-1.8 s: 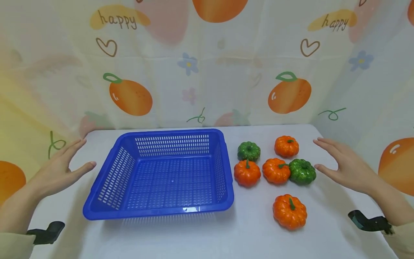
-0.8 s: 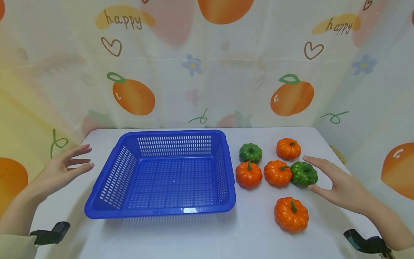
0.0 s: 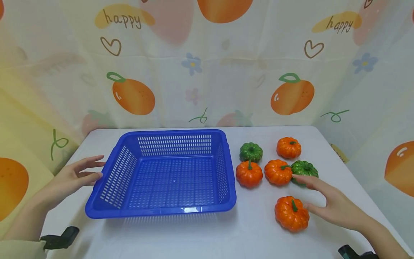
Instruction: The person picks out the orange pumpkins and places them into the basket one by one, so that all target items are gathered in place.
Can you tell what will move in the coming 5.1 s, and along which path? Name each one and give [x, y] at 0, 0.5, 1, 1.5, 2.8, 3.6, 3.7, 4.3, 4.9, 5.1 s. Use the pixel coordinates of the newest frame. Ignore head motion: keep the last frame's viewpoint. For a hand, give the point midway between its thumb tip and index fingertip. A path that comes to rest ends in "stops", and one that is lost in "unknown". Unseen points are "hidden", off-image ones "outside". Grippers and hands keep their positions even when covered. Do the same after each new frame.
orange toy pumpkin: [292, 214] [292, 214] [292, 214] [291, 214] [288, 205] [278, 187] [277, 183] [264, 171] [248, 162] [243, 159]
right hand: [293, 191] [289, 198] [286, 204] [285, 209] [281, 202] [271, 185] [270, 181] [258, 170] [243, 161] [237, 157]

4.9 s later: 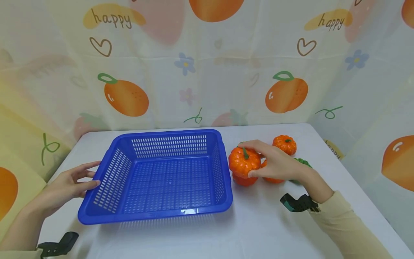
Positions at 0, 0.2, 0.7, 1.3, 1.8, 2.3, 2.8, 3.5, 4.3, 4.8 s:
orange toy pumpkin: [245, 162] [239, 159] [223, 151] [203, 147] [187, 146] [177, 147] [171, 148] [162, 154] [152, 163] [148, 165]
right hand: [239, 161] [233, 157] [216, 151] [196, 148] [180, 145] [170, 145] [165, 146] [156, 152] [147, 161] [142, 163]

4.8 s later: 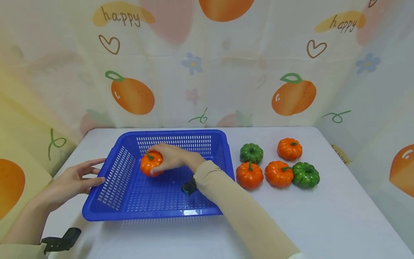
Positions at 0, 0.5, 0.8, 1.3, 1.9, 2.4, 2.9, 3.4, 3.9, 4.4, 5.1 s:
right hand: [147, 162] [146, 163] [146, 165] [145, 165] [144, 164] [144, 161] [147, 158] [147, 156] [146, 155] [151, 152] [170, 145]

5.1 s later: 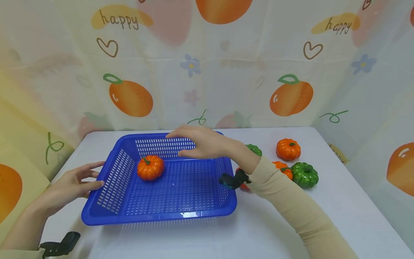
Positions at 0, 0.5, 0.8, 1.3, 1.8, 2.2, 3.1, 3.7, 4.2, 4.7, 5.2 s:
right hand: [169, 146] [183, 141] [194, 139] [208, 146] [223, 153] [234, 157] [242, 164] [243, 166] [242, 168] [240, 172] [240, 175]

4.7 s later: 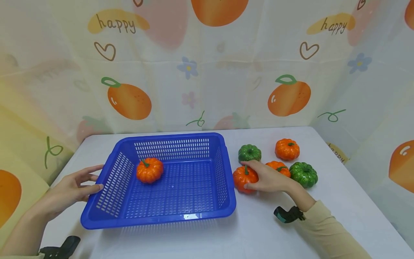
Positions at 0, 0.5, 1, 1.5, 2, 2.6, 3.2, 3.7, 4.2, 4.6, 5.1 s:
orange toy pumpkin: [245, 179] [245, 180] [245, 179] [246, 175] [246, 172] [247, 165] [246, 158] [245, 152] [246, 148] [244, 143] [240, 139]
right hand: [239, 173] [239, 175] [239, 175] [240, 171] [240, 169] [241, 163] [240, 155] [238, 149] [239, 144] [238, 141] [234, 137]

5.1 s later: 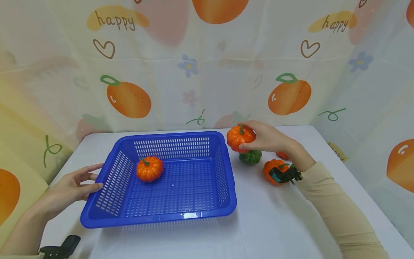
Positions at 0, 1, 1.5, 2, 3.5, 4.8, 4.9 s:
orange toy pumpkin: [241, 138] [222, 133] [213, 134] [204, 137] [188, 150] [180, 161] [180, 162]
right hand: [235, 136] [216, 131] [207, 133] [198, 135] [183, 148] [174, 158] [174, 158]

